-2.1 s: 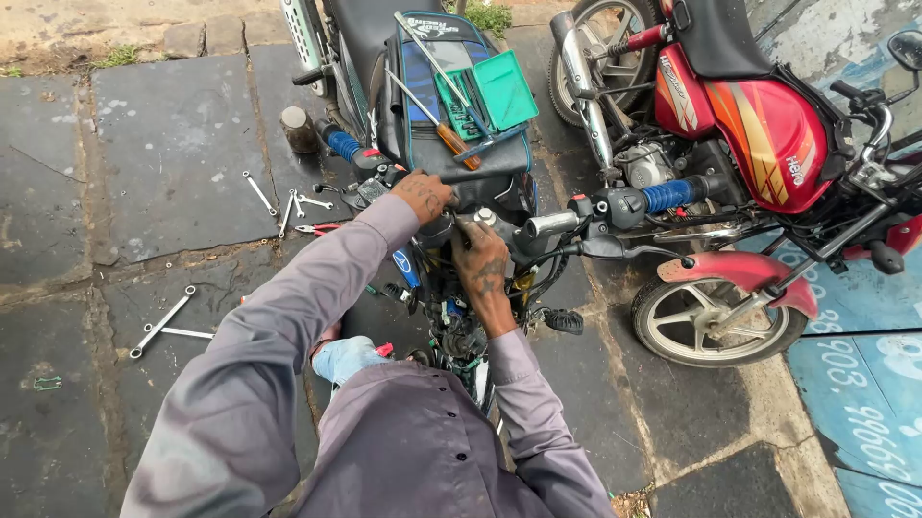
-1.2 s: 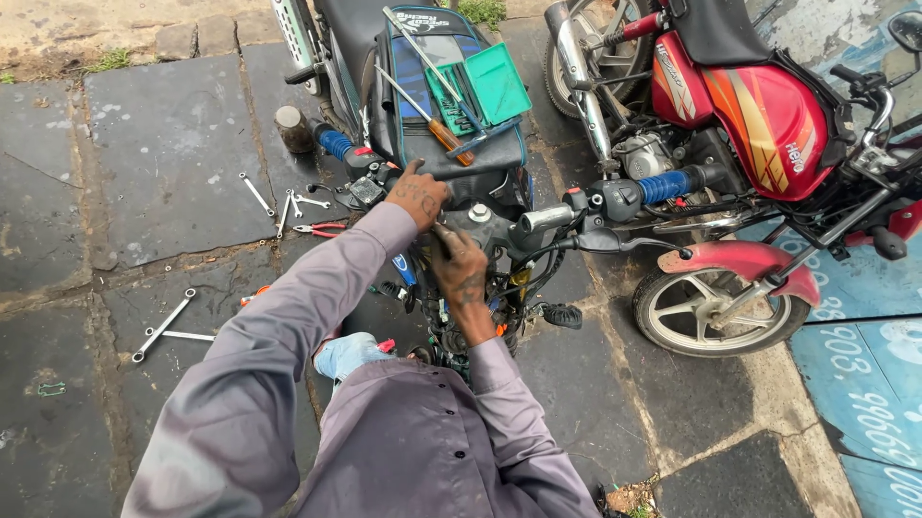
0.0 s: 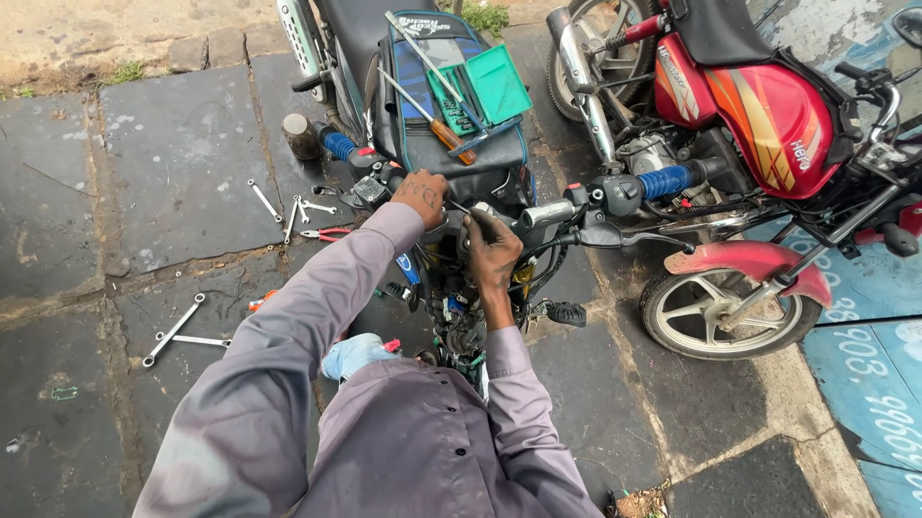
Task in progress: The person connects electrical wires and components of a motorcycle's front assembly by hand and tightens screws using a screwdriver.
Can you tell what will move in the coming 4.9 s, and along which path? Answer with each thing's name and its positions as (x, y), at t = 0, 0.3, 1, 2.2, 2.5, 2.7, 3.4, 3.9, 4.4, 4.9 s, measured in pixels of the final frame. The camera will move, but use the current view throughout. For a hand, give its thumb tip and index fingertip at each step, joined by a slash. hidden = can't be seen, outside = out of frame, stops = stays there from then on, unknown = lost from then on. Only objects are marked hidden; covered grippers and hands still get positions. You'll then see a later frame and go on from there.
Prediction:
small metal Allen key: (460, 207) (444, 221) (443, 211) (473, 168) (462, 180) (463, 189) (441, 175) (435, 182) (435, 188) (434, 194)
left hand: (443, 211)/(443, 196) (438, 210)/(448, 203) (434, 195)/(447, 196) (463, 176)/(460, 179) (455, 187)/(447, 185) (455, 195)/(446, 191) (441, 167)/(438, 156) (439, 170)/(436, 161) (443, 171)/(432, 165) (453, 181)/(445, 171)
right hand: (468, 218)/(475, 208) (446, 238)/(447, 225) (445, 233)/(444, 219) (482, 158)/(485, 165) (467, 169)/(461, 174) (474, 183)/(482, 178) (439, 193)/(442, 181) (441, 195)/(442, 182) (442, 199)/(444, 184) (433, 204)/(435, 191)

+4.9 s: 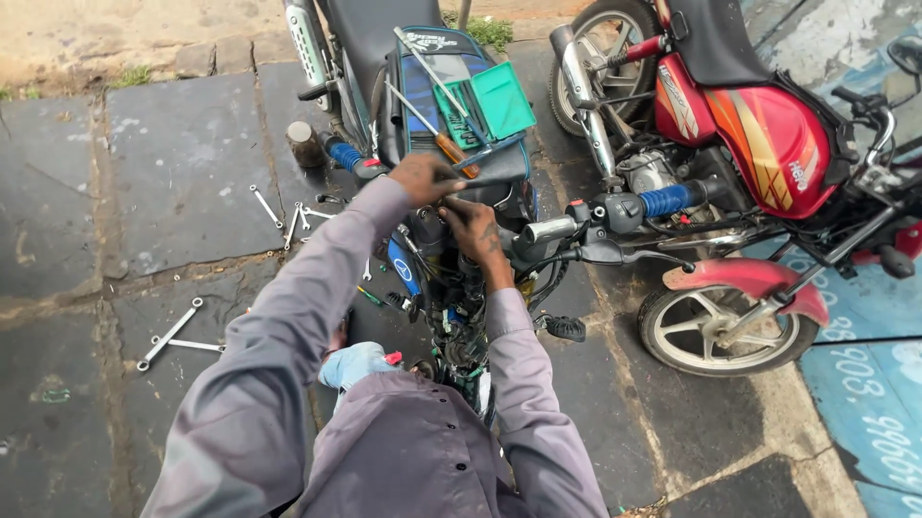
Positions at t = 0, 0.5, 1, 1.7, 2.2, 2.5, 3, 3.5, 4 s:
left hand: (463, 188)/(456, 178) (456, 159)/(432, 153) (458, 175)/(434, 178) (455, 189)/(448, 180) stops

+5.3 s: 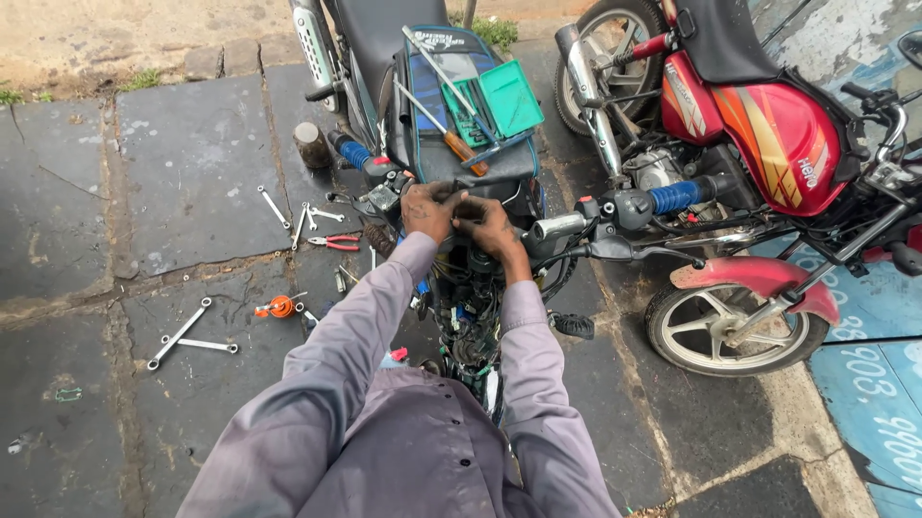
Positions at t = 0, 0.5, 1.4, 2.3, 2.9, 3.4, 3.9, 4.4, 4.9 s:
small metal Allen key: (455, 210) (453, 204) (462, 233) (455, 206) (453, 217) (458, 216) (459, 208) (456, 207) (459, 198)
left hand: (463, 195)/(451, 186) (417, 175)/(430, 179) (458, 231)/(455, 222) (454, 203)/(451, 198) (458, 204)/(452, 191) (448, 212)/(449, 209) (448, 203)/(445, 202) (443, 207)/(441, 202) (449, 196)/(442, 192)
right hand: (455, 224)/(452, 208) (456, 198)/(458, 182) (465, 239)/(469, 225) (460, 215)/(460, 208) (454, 234)/(454, 234) (460, 222)/(462, 215) (461, 213)/(463, 212) (457, 214)/(464, 209) (465, 206)/(464, 199)

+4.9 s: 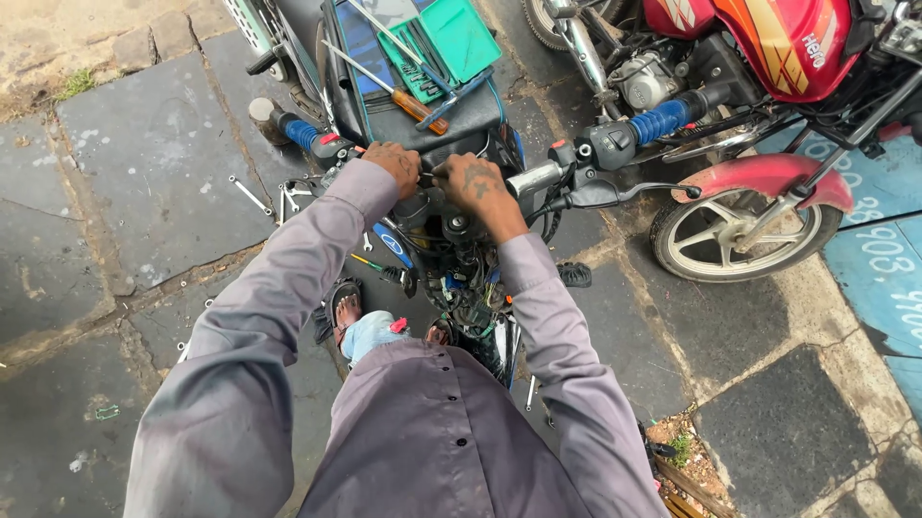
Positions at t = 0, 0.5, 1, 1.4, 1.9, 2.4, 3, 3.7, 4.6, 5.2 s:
small metal Allen key: (428, 174) (430, 175) (441, 186) (447, 180) (447, 178) (439, 148) (413, 157) (414, 170) (423, 171) (406, 175)
left hand: (418, 171)/(410, 167) (415, 177)/(414, 172) (441, 188)/(421, 179) (449, 186)/(419, 183) (452, 178)/(419, 180) (437, 161)/(426, 153) (424, 136)/(406, 136) (422, 158)/(408, 156) (423, 144)/(408, 153) (404, 163)/(410, 136)
right hand: (435, 182)/(434, 174) (445, 189)/(445, 182) (443, 185)/(441, 174) (461, 186)/(474, 171) (463, 173)/(469, 163) (445, 158)/(439, 149) (411, 173)/(413, 156) (412, 180)/(411, 168) (416, 184)/(414, 173) (410, 188)/(411, 175)

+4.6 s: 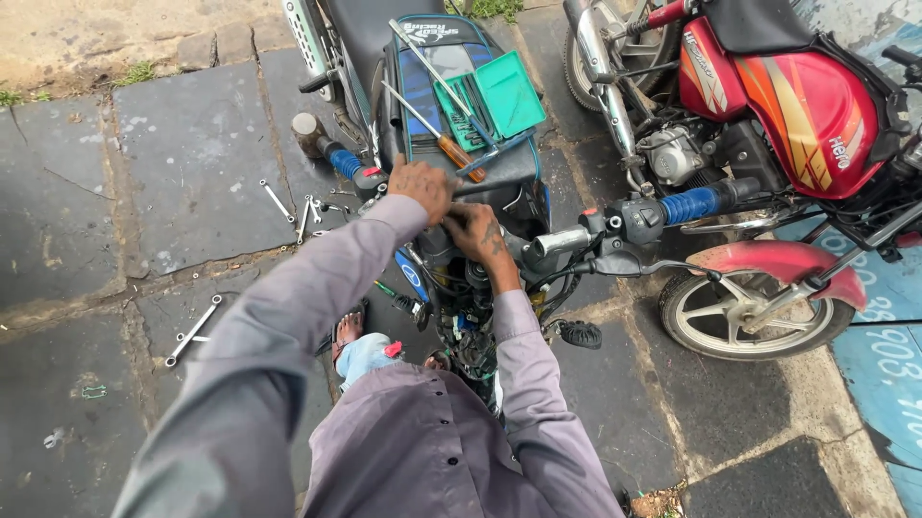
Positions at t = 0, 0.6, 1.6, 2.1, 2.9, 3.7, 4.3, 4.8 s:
small metal Allen key: (451, 206) (433, 207) (434, 180) (431, 191) (438, 206) (440, 204) (438, 199) (473, 199)
left hand: (454, 181)/(438, 187) (433, 195)/(443, 170) (431, 172)/(440, 158) (428, 180)/(409, 187) (435, 193)/(418, 201) (427, 203)/(447, 190) (432, 206)/(453, 195) (454, 194)/(447, 186)
right hand: (442, 218)/(441, 207) (436, 221)/(438, 207) (433, 193)/(439, 181) (432, 203)/(439, 188) (437, 215)/(442, 202) (439, 212)/(449, 199) (431, 202)/(445, 201) (474, 188)/(473, 201)

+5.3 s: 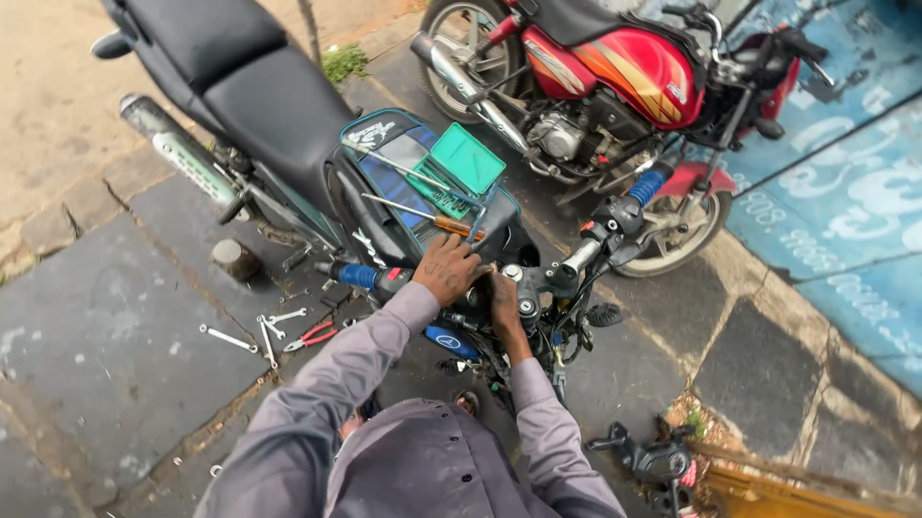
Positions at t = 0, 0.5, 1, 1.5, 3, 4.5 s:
left hand: (485, 269)/(469, 268) (483, 276)/(475, 269) (472, 263)/(465, 259) (459, 271)/(469, 253) (475, 266)/(453, 269) (481, 267)/(462, 266)
right hand: (495, 271)/(479, 281) (500, 272)/(480, 276) (477, 270)/(464, 273) (465, 281)/(470, 271) (480, 275)/(478, 269) (471, 286)/(482, 278)

